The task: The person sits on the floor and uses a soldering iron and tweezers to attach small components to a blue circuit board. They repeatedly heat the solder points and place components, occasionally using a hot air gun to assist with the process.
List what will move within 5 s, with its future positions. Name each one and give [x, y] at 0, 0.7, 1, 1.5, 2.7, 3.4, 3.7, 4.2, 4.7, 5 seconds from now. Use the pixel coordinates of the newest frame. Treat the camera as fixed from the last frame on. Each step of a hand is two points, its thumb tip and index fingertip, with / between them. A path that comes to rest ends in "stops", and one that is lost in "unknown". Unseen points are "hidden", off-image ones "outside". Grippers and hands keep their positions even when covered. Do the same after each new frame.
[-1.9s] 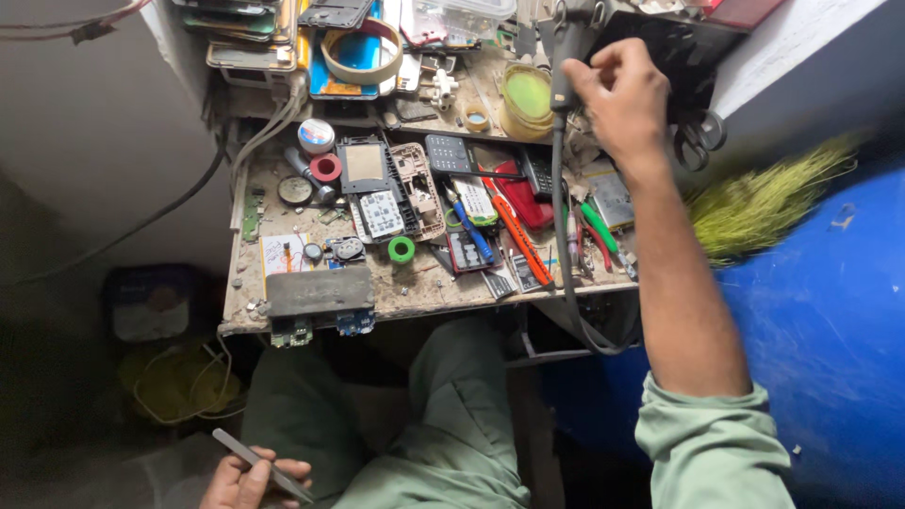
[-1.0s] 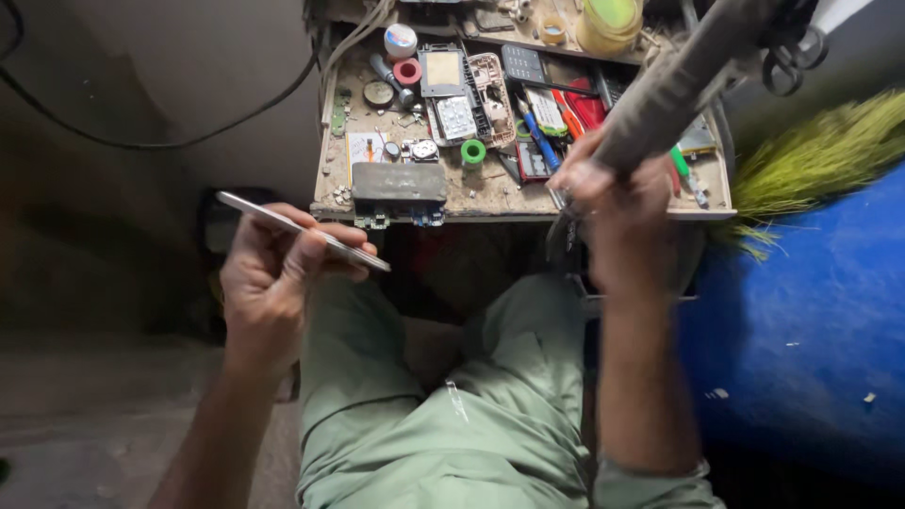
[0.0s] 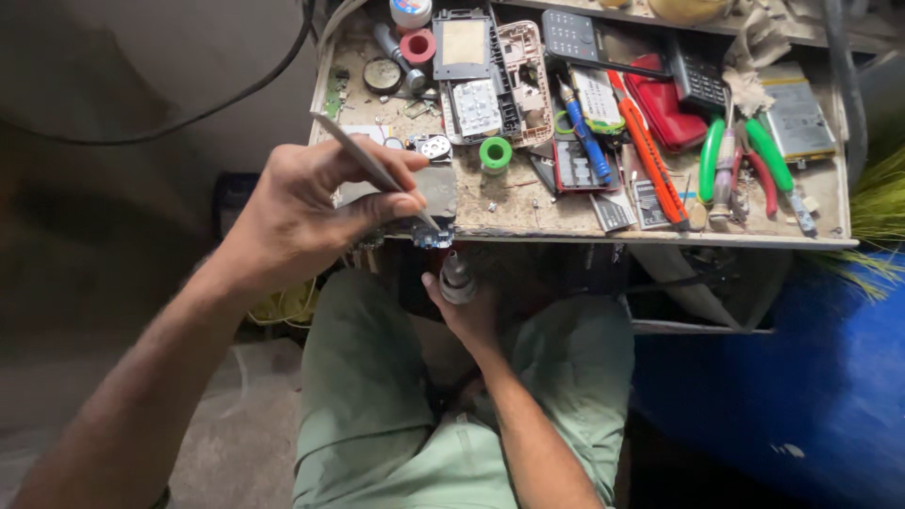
metal tweezers: [378, 173] [396, 175] [403, 184] stops
left hand: [408, 209]/[407, 186] [427, 218]/[422, 199] [434, 224]/[427, 203] stops

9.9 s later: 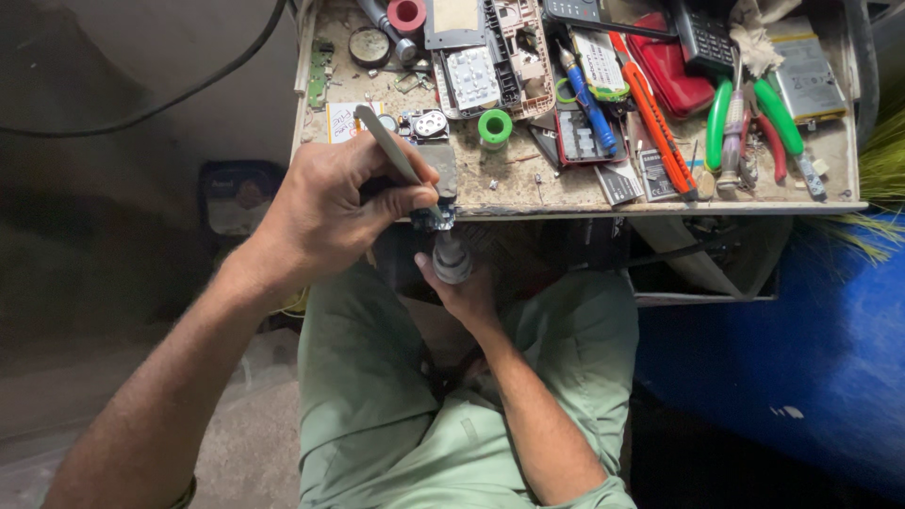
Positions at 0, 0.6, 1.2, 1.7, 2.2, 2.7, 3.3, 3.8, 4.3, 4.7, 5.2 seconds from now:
hot air gun: [452, 264] [452, 265] [454, 267] [453, 269] [453, 269] [455, 270] [592, 244] [675, 174] [668, 164] [666, 163] [724, 66]
right hand: [420, 260]/[433, 256] [421, 260]/[433, 257] [422, 263]/[434, 261] [420, 264]/[433, 257] [421, 264]/[434, 264] [424, 267]/[439, 266] [530, 251]/[552, 264] [599, 192]/[621, 206] [594, 182]/[617, 191] [592, 181]/[613, 191] [677, 147]/[683, 97]

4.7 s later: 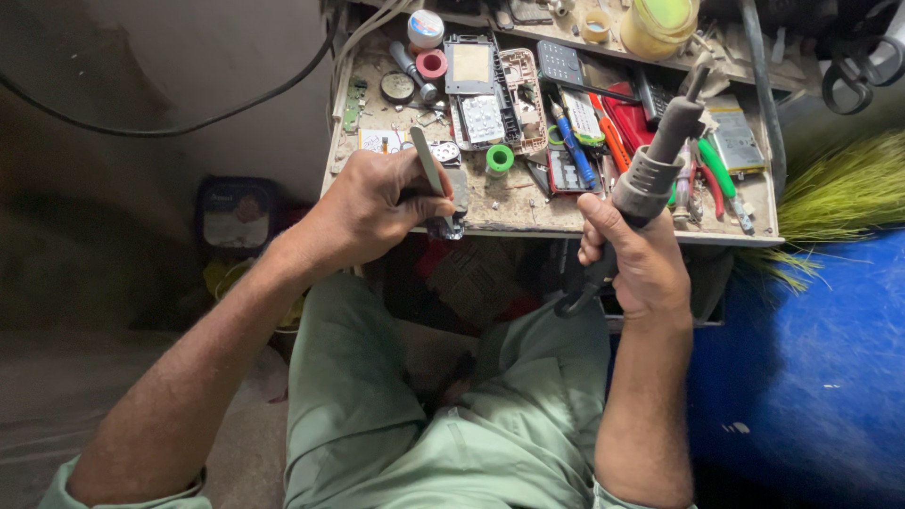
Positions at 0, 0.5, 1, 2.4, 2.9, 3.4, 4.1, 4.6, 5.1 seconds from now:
metal tweezers: [430, 171] [432, 176] [438, 181] [434, 179] [437, 178] [405, 166] [272, 240] [335, 246] [348, 253]
hot air gun: [646, 188] [688, 120] outside outside stops
left hand: [448, 210]/[443, 199] [447, 211]/[443, 196] [454, 211]/[446, 194] [450, 210]/[445, 192] [453, 208]/[449, 189] [430, 193]/[426, 170] [308, 252]/[316, 240] [361, 251]/[350, 232] [377, 255]/[362, 231]
right hand: [585, 202]/[601, 211] [653, 178]/[657, 141] outside [825, 42]/outside [697, 109]/[718, 85] [570, 205]/[574, 189] [506, 205]/[502, 197] [464, 232]/[470, 220] [420, 243]/[424, 229]

